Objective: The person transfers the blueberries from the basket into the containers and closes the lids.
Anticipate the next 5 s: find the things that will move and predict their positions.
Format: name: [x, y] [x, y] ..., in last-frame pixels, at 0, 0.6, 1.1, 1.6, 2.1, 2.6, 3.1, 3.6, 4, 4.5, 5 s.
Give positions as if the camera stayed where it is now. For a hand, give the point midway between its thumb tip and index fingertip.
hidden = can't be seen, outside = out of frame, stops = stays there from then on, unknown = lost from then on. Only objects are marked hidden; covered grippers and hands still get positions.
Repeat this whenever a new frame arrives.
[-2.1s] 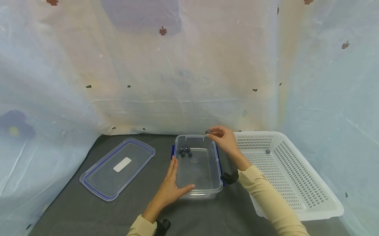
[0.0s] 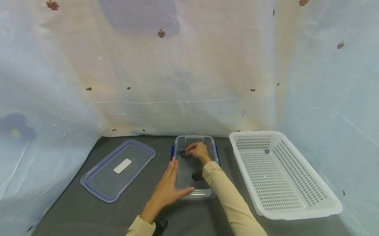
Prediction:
right hand: [185, 152] [184, 154] [184, 149] [187, 137] [198, 127] [215, 121] [234, 121] [252, 128] [262, 134] [269, 140] [269, 149]

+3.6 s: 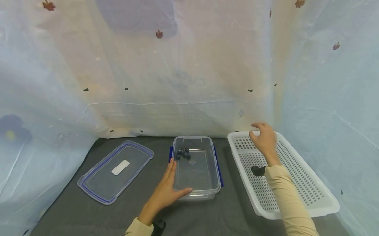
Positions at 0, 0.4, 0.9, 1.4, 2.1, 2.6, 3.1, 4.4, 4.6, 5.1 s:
blueberry: [265, 151] [265, 151] [265, 151] [265, 151] [265, 151] [264, 151] [264, 152] [265, 136] [264, 135] [257, 131]
right hand: [250, 128] [260, 134] [266, 140] [267, 149] [263, 152] [264, 153] [265, 155] [264, 136] [263, 134] [257, 130]

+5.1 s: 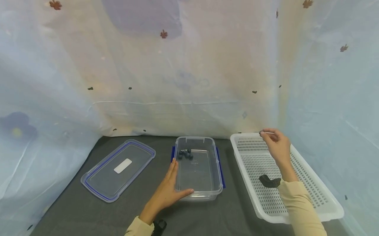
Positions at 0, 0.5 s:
blueberry: [261, 132] [246, 131]
right hand: [260, 132] [247, 131]

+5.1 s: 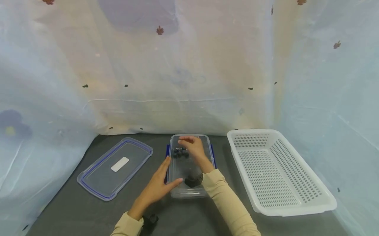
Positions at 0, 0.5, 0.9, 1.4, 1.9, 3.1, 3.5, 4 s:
clear plastic lid with blue trim: [116, 168] [116, 168] [116, 168] [116, 168] [116, 169] [113, 163] [117, 153] [146, 144]
left hand: [172, 168] [140, 152] [115, 151] [101, 155] [98, 158] [87, 160] [89, 153] [118, 145]
right hand: [176, 140] [152, 151] [131, 167] [132, 170] [131, 171] [132, 165] [138, 150] [169, 136]

